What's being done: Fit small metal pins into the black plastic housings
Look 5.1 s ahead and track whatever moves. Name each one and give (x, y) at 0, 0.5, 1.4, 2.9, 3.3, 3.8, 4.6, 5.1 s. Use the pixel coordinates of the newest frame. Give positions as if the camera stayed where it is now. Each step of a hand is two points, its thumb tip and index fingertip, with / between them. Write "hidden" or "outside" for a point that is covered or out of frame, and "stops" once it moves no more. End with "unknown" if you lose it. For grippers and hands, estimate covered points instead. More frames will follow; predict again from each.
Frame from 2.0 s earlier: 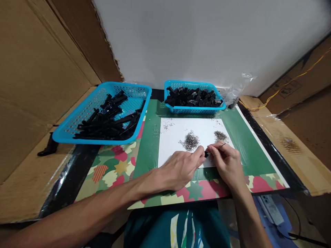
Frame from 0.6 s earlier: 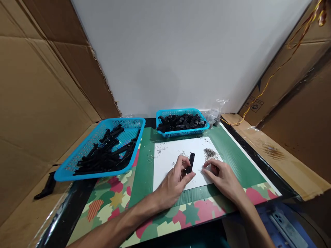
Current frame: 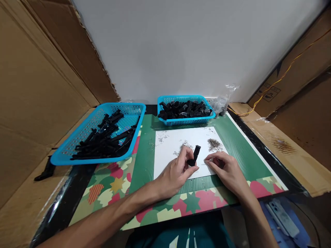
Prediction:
black plastic housing: (195, 155) (186, 143) (180, 141) (196, 159) (197, 161) (200, 162) (198, 163) (193, 164)
thin metal rod tool: (209, 160) (207, 156) (198, 151) (204, 183) (206, 182) (208, 177) (213, 152) (202, 148)
left hand: (197, 166)/(192, 161) (187, 150)/(185, 148) (182, 148)/(185, 154) (193, 171)/(198, 153) (195, 172)/(200, 157) (203, 178)/(209, 175) (191, 167)/(194, 162) (191, 168)/(192, 168)
right hand: (207, 160)/(205, 162) (206, 157)/(204, 158) (195, 153)/(196, 155) (202, 169)/(198, 175) (203, 171)/(198, 175) (210, 167)/(199, 171) (209, 151)/(203, 154) (195, 151)/(199, 163)

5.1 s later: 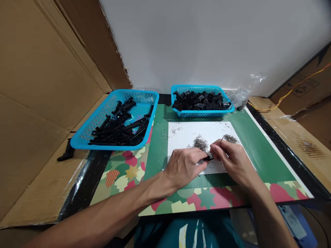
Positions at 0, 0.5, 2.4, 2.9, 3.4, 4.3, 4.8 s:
black plastic housing: hidden hidden hidden hidden (126, 103) (203, 145) (211, 160)
thin metal rod tool: (220, 142) (218, 148) hidden hidden hidden hidden (229, 170)
left hand: (204, 162)/(206, 161) (204, 161)/(205, 162) (142, 95)/(140, 90) (127, 108)/(125, 103) (128, 106)/(124, 103) (218, 153)/(218, 148) (221, 164)/(221, 166)

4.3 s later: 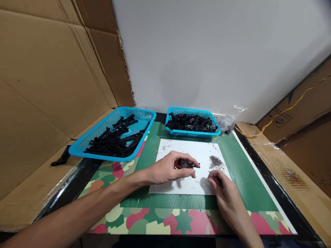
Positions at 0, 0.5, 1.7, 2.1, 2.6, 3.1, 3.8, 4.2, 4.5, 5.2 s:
black plastic housing: (186, 164) (192, 179) (195, 180) (195, 179) (193, 183) stops
thin metal rod tool: hidden (208, 192) (201, 193) (209, 194) (210, 188) (208, 186) (207, 188) (208, 186) (218, 173) (216, 173)
left hand: (198, 173)/(200, 169) (199, 184)/(201, 187) (195, 188)/(196, 190) (195, 187)/(201, 185) (199, 195)/(200, 185) (198, 199)/(199, 184) (194, 191)/(198, 184) stops
right hand: (210, 177)/(208, 183) (205, 186)/(200, 188) (204, 191)/(200, 194) (206, 188)/(205, 192) (202, 181)/(205, 190) (201, 181)/(204, 189) (201, 180)/(205, 188) (204, 180)/(203, 184) (213, 175)/(207, 172) (205, 173)/(206, 180)

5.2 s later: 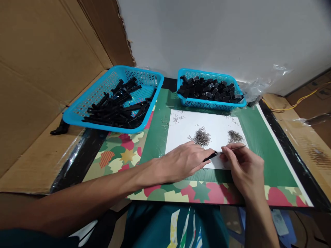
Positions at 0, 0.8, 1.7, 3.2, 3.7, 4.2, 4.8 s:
black plastic housing: (209, 157) (209, 148) (207, 140) (206, 137) (200, 130) (201, 131) (200, 128)
thin metal rod tool: (237, 148) (256, 151) (219, 171) (220, 159) (232, 147) (238, 147) (215, 143)
left hand: (209, 164)/(214, 157) (213, 155)/(219, 145) (209, 150)/(212, 152) (208, 148)/(215, 147) (204, 136)/(205, 133) (204, 137)/(202, 139) (204, 138)/(201, 138)
right hand: (224, 148)/(223, 154) (247, 153)/(241, 168) (217, 171)/(214, 173) (219, 159)/(215, 162) (229, 147)/(227, 150) (233, 146)/(232, 148) (208, 144)/(209, 147)

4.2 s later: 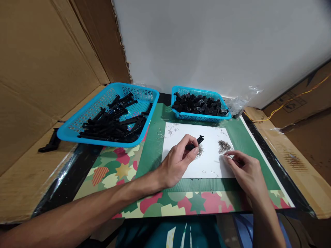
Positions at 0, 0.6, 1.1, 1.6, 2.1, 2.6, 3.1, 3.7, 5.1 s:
thin metal rod tool: (229, 156) (209, 154) (211, 154) (212, 154) (215, 153) (214, 162) (218, 157) (213, 161) (220, 170)
left hand: (199, 148)/(197, 150) (198, 149)/(196, 150) (198, 150)/(197, 151) (198, 152)/(197, 153) (199, 154)/(202, 155) (204, 160)/(207, 161) (202, 156)/(199, 160) (204, 156)/(205, 160) (202, 157)/(206, 163)
right hand: (225, 155)/(224, 158) (203, 154)/(203, 157) (207, 155)/(206, 158) (208, 154)/(208, 156) (214, 154)/(212, 155) (214, 156)/(210, 160) (215, 154)/(214, 158) (207, 157)/(206, 159) (213, 165)/(211, 165)

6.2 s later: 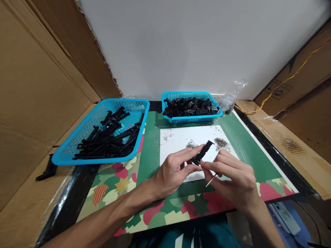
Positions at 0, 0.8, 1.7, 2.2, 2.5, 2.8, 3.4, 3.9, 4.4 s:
black plastic housing: (202, 153) (209, 163) (204, 165) (197, 166) (198, 168) stops
thin metal rod tool: (211, 180) (215, 179) (220, 155) (207, 150) (210, 155) (212, 151) (211, 151) (211, 151) (210, 153)
left hand: (202, 167)/(206, 145) (205, 166)/(213, 172) (197, 168)/(199, 164) (197, 170)/(199, 166) stops
right hand: (208, 167)/(200, 170) (209, 168)/(204, 169) (214, 154)/(210, 159) (200, 155)/(205, 164) (200, 159)/(202, 165) (202, 157)/(206, 166) stops

